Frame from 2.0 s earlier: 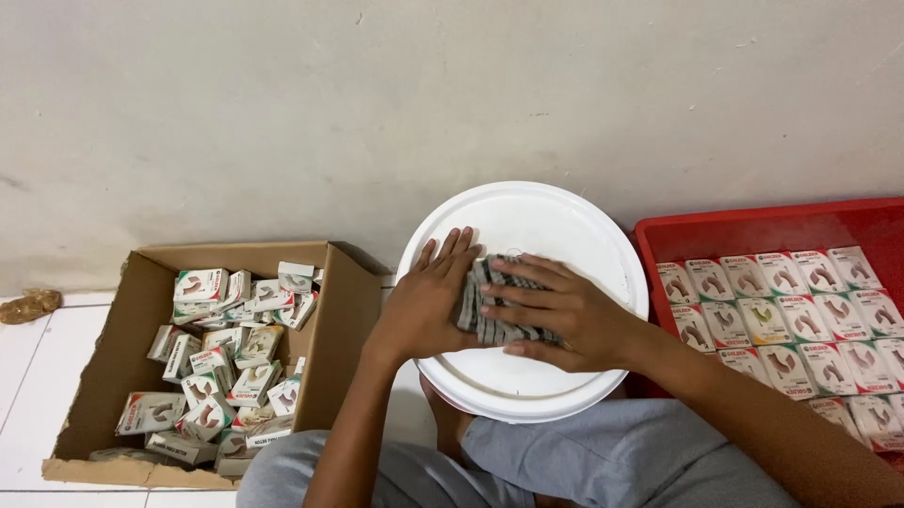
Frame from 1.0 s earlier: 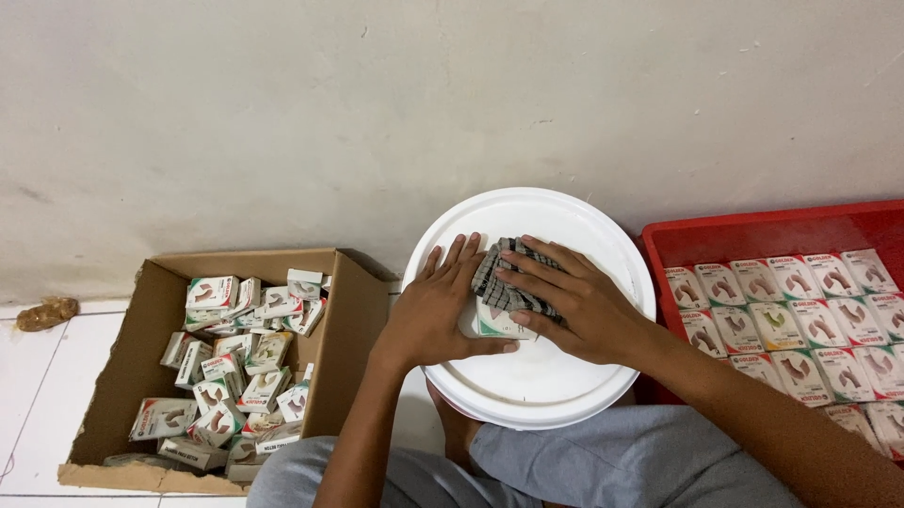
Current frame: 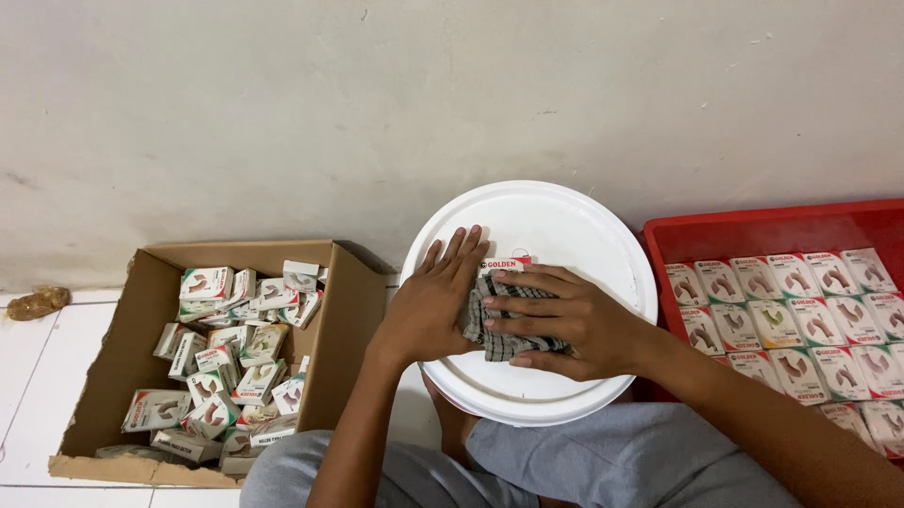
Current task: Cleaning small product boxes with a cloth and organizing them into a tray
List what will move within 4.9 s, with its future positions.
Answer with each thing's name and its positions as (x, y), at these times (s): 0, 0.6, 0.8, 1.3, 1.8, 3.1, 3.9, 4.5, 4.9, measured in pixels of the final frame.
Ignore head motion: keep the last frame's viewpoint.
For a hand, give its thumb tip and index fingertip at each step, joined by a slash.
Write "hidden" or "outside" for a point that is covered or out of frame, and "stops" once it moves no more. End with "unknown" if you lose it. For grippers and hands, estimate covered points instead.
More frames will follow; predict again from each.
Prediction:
gray checked cloth: (514, 316) (517, 315) (517, 279) (518, 317) (554, 239) (584, 243) stops
small white Golden cable clip box: (503, 279) (504, 278) (498, 310) (503, 275) (505, 297) (682, 297) outside outside outside
left hand: (491, 352)/(487, 246) (492, 350)/(488, 244) (511, 351)/(490, 251) (496, 353)/(488, 249) (515, 352)/(487, 250) (617, 342)/(603, 211) (902, 366)/outside outside outside
right hand: (512, 361)/(484, 330) (510, 368)/(484, 325) (510, 326)/(493, 278) (509, 369)/(485, 331) (545, 267)/(547, 228) (645, 342)/(679, 222) outside outside outside

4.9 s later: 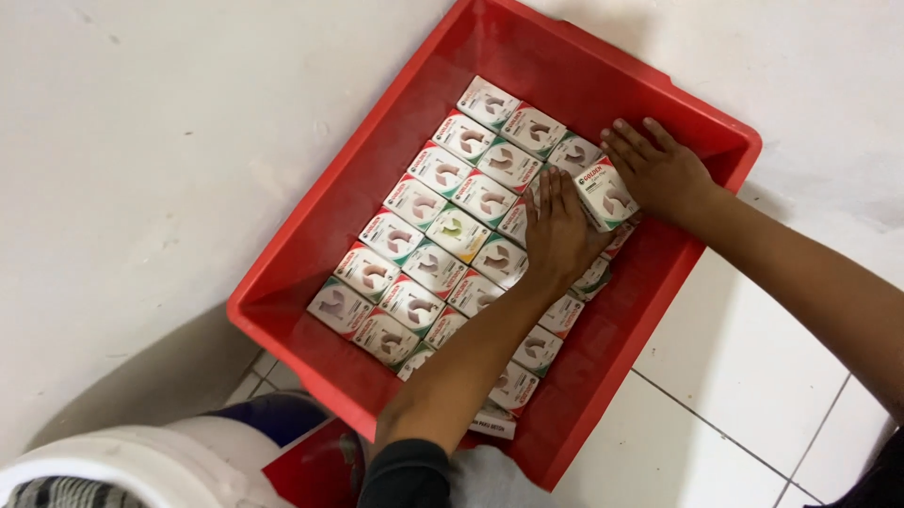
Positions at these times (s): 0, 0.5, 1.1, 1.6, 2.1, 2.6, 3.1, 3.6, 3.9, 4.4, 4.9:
small white Golden cable clip box: (607, 193) (617, 190) (609, 193) (609, 217) stops
left hand: (622, 230)/(564, 173) (633, 224)/(582, 180) (631, 221)/(585, 186) (624, 216)/(578, 159) (460, 344)/(397, 239) outside outside outside outside outside outside
right hand: (637, 204)/(612, 151) (627, 186)/(628, 137) (623, 151)/(602, 107) (606, 147)/(590, 102) (498, 292)/(474, 186) outside outside outside outside outside outside

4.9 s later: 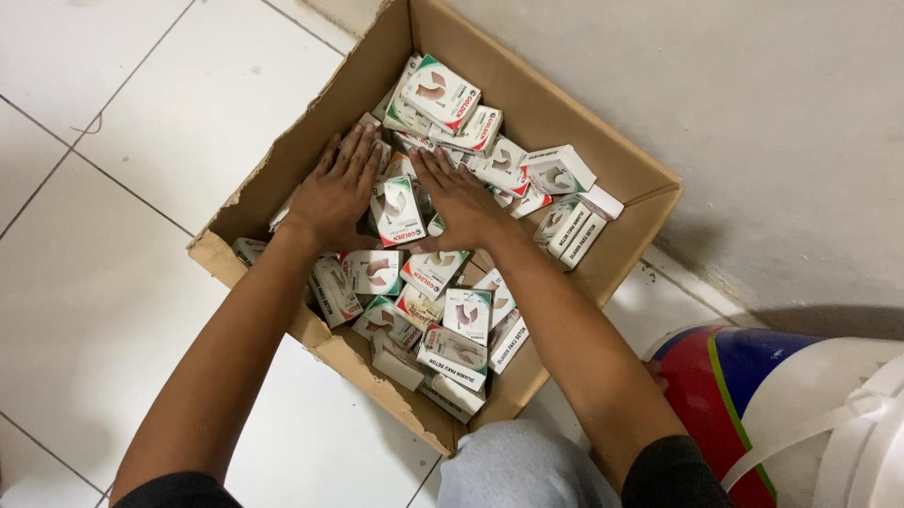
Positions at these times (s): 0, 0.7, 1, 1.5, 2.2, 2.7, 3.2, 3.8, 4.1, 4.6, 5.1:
small white Golden cable clip box: (397, 212) (397, 202) (398, 203) (406, 193) outside outside outside outside outside outside outside
left hand: (377, 250)/(381, 149) (401, 252)/(372, 143) (404, 252)/(375, 149) (410, 244)/(384, 135) outside outside outside outside outside outside outside
right hand: (410, 252)/(409, 153) (406, 236)/(417, 169) (405, 236)/(420, 167) (403, 231)/(430, 163) outside outside outside outside outside outside outside

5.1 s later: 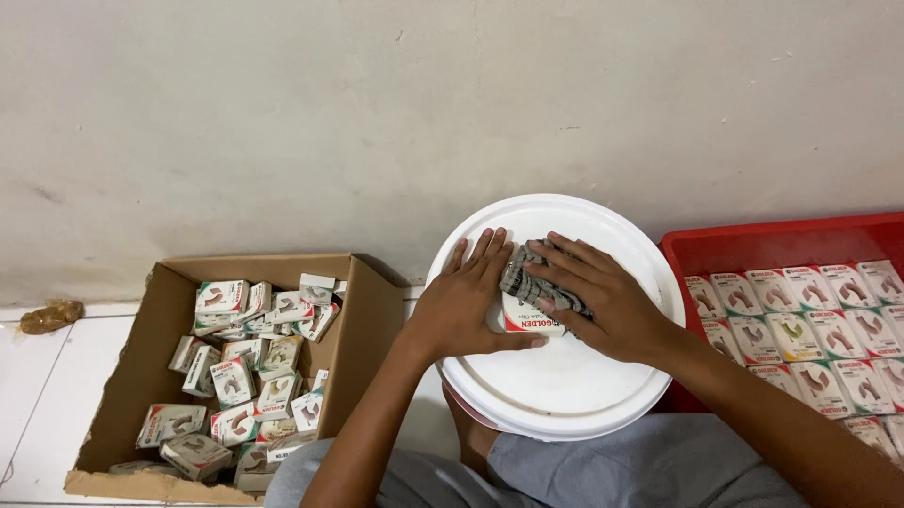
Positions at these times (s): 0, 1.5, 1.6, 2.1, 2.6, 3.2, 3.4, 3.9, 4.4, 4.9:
gray checked cloth: (548, 278) (549, 322) (544, 306) (544, 304) (550, 303) (606, 250) (610, 240) stops
small white Golden cable clip box: (530, 306) (528, 295) (528, 294) (529, 288) (531, 283) (531, 292) (531, 291) (530, 291) (535, 278) (538, 295)
left hand: (542, 351)/(513, 249) (529, 352)/(510, 247) (533, 353)/(515, 250) (533, 349)/(514, 248) (531, 349)/(512, 246) (543, 346)/(517, 243) (543, 344)/(517, 245) (525, 340)/(510, 247) (525, 304)/(523, 240) (532, 284)/(503, 296)
right hand: (545, 308)/(524, 270) (539, 357)/(512, 328) (538, 336)/(514, 302) (537, 339)/(512, 310) (539, 345)/(514, 317) (570, 310)/(548, 249) (551, 320)/(537, 248) (556, 341)/(543, 255) (568, 311)/(555, 252) (561, 289)/(558, 300)

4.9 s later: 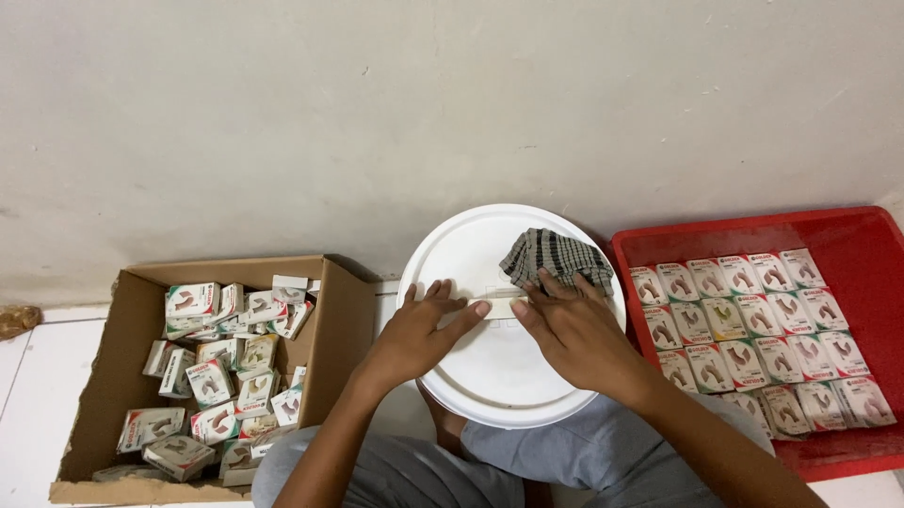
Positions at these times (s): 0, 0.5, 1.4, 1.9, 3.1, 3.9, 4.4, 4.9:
gray checked cloth: (555, 262) (555, 262) (541, 260) (504, 300) (504, 296) (501, 292) (502, 305) (504, 298)
small white Golden cable clip box: (497, 306) (493, 312) (494, 303) hidden hidden hidden (486, 289) (481, 301)
left hand: (489, 304)/(467, 306) (490, 364)/(458, 277) (495, 354)/(477, 259) (496, 347)/(471, 258) stops
right hand: (516, 304)/(515, 306) (532, 347)/(519, 304) (548, 280)/(537, 253) (500, 337)/(481, 310) (491, 331)/(470, 309) (488, 322)/(469, 290) (490, 340)/(470, 317) (489, 330)/(467, 304)

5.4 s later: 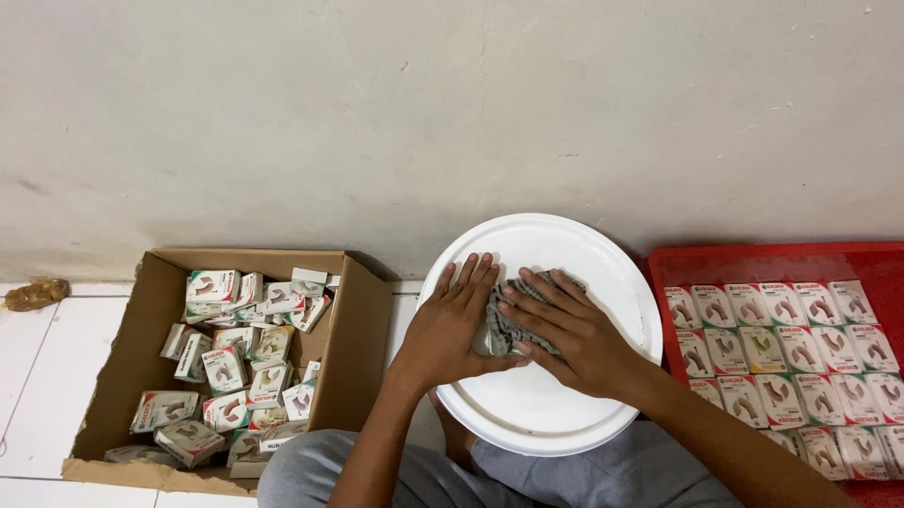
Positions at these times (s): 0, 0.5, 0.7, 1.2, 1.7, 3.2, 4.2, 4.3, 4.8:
gray checked cloth: (531, 310) (536, 300) (533, 335) (532, 316) (534, 310) (525, 321) (536, 313) stops
small white Golden cable clip box: (503, 333) (515, 332) (515, 304) (507, 334) (512, 335) hidden (515, 340) stops
left hand: (525, 367)/(498, 269) (526, 368)/(502, 270) (505, 360)/(491, 263) (531, 361)/(497, 267) (528, 367)/(495, 272) (520, 373)/(500, 271) (526, 376)/(508, 275) (528, 371)/(502, 271) (522, 376)/(502, 279)
right hand: (519, 344)/(501, 308) (527, 327)/(506, 295) (517, 373)/(497, 342) (525, 349)/(504, 313) (524, 342)/(511, 292) (518, 351)/(500, 311) (524, 338)/(515, 287) (526, 338)/(512, 290) (521, 336)/(505, 299)

